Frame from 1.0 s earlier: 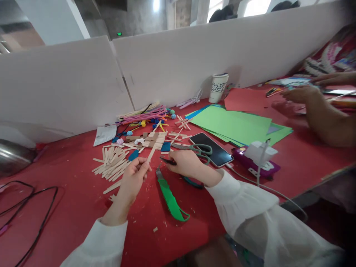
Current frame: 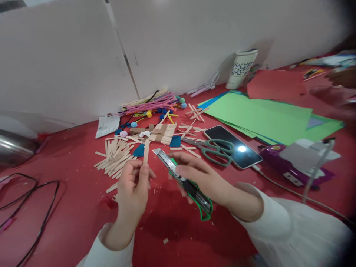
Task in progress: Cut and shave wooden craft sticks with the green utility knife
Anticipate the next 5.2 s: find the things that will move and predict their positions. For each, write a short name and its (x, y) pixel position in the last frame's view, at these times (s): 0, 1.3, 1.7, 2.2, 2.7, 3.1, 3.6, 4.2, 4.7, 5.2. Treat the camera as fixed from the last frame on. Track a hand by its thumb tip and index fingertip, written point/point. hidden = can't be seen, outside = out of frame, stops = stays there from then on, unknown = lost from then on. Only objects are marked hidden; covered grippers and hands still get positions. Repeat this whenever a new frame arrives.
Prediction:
green utility knife: (186, 185) (180, 180) (179, 179) (181, 180) (183, 170) (181, 172) (172, 188) (169, 188) (167, 187) (167, 187)
wooden craft stick: (146, 155) (149, 156) (149, 156) (150, 156) (165, 170) (158, 175) (151, 182) (154, 181) stops
left hand: (146, 164)/(145, 170) (147, 167)/(146, 168) (150, 165)/(147, 170) (152, 166)/(149, 170) (171, 174)/(165, 179) (151, 165)/(155, 167) (146, 167)/(144, 180) (148, 167)/(148, 178) stops
right hand: (173, 168)/(165, 159) (171, 178)/(159, 172) (172, 179)/(160, 168) (174, 179)/(160, 162) (168, 176)/(172, 170) (166, 180)/(172, 175) (176, 193)/(159, 176) stops

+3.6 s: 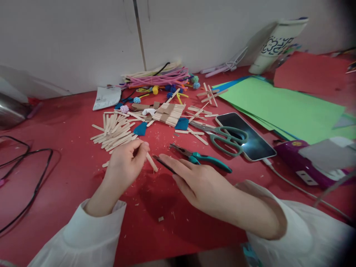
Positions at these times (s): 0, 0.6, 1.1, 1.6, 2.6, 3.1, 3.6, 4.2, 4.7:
green utility knife: (172, 171) (170, 170) (168, 169) (167, 168) (160, 163) (163, 158) (160, 163) (156, 162) (157, 167)
wooden craft stick: (151, 161) (154, 160) (154, 161) (154, 161) (156, 162) (142, 151) (154, 162) (155, 163) (147, 157)
left hand: (147, 145)/(143, 159) (149, 145)/(148, 157) (149, 145)/(148, 158) (149, 145)/(149, 158) (150, 145)/(148, 160) (129, 136)/(131, 146) (147, 145)/(144, 160) (149, 145)/(148, 159) (138, 143)/(138, 154)
right hand: (177, 175)/(160, 156) (178, 177)/(160, 157) (177, 177)/(159, 156) (179, 177)/(160, 157) (185, 182)/(162, 160) (185, 179)/(162, 156) (180, 179)/(161, 159) (185, 186)/(158, 161) (186, 188)/(160, 166)

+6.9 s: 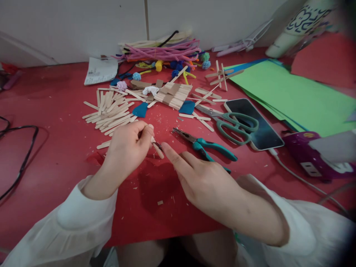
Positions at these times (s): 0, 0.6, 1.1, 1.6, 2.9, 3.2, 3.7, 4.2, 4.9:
green utility knife: (160, 148) (157, 147) (160, 147) (163, 146) (164, 149) (164, 149) (164, 149) (162, 147) (176, 157)

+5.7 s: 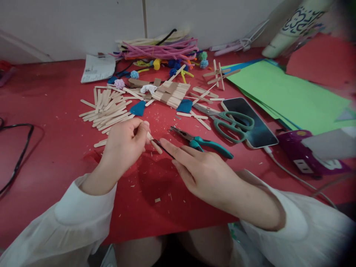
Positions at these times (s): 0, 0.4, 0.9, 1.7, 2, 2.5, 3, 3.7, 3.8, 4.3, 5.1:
green utility knife: (168, 153) (161, 146) (156, 144) (204, 147) (236, 161) (259, 168) (226, 172) (213, 184) (211, 184) (216, 184) (213, 187)
wooden craft stick: (154, 143) (154, 143) (154, 144) (165, 165) (164, 168) (174, 164) stops
left hand: (147, 124)/(148, 141) (147, 124)/(148, 141) (146, 124)/(147, 141) (160, 142)/(158, 141) (164, 179)/(161, 156) (171, 206)/(174, 161) (163, 217)/(178, 168) (162, 224)/(176, 171) (162, 224)/(175, 171) (167, 229)/(176, 177) (166, 227)/(175, 175)
right hand: (180, 161)/(160, 140) (180, 161)/(160, 140) (180, 164)/(158, 143) (207, 147)/(202, 92) (231, 141)/(213, 124) (232, 164)/(215, 130) (184, 160)/(181, 152) (182, 166)/(170, 161) (181, 167)/(168, 161) (180, 168)/(172, 162) (178, 166)/(168, 163)

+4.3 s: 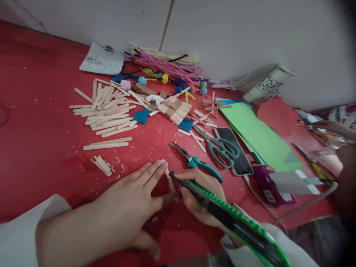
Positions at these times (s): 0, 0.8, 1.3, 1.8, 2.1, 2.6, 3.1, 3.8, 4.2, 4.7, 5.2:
green utility knife: (222, 212) (222, 216) (215, 222) (210, 224) (219, 229) (223, 220) (218, 216) (217, 223) (223, 223) (219, 220) (217, 220)
left hand: (161, 260)/(172, 195) (159, 257)/(171, 193) (161, 253)/(173, 193) (163, 256)/(176, 192) (162, 255)/(177, 191) (160, 252)/(175, 193) (160, 251)/(174, 191) (162, 254)/(177, 192) (163, 254)/(176, 192) (162, 253)/(175, 192) (161, 249)/(173, 192)
right hand: (183, 188)/(176, 181) (183, 186)/(175, 182) (183, 193)/(175, 189) (185, 197)/(174, 192) (191, 200)/(180, 195) (187, 192)/(179, 187) (184, 190)/(176, 185) (188, 198)/(179, 193) (188, 195)/(178, 189) (185, 193)/(177, 186) (184, 191)/(176, 189)

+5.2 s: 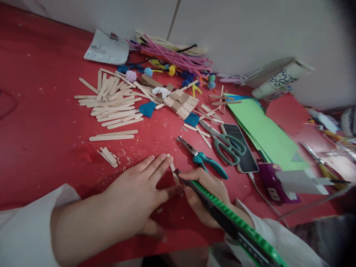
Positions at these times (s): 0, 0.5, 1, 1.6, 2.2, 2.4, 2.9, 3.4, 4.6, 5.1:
green utility knife: (224, 214) (230, 211) (244, 222) (238, 212) (234, 214) (235, 213) (232, 216) (250, 227) (241, 210) (239, 204)
left hand: (165, 238)/(178, 185) (166, 243)/(177, 185) (166, 244)/(181, 185) (166, 243)/(179, 185) (165, 239)/(179, 186) (167, 245)/(181, 185) (170, 249)/(180, 186) (165, 245)/(180, 185) (167, 246)/(181, 186) (168, 248)/(176, 188)
right hand: (190, 185)/(183, 182) (187, 182)/(181, 181) (200, 189)/(192, 185) (191, 184)/(186, 183) (190, 184)/(183, 183) (188, 184)/(181, 185) (187, 185)/(181, 185) (202, 191)/(194, 188) (191, 183)/(184, 185) (185, 179)/(180, 183)

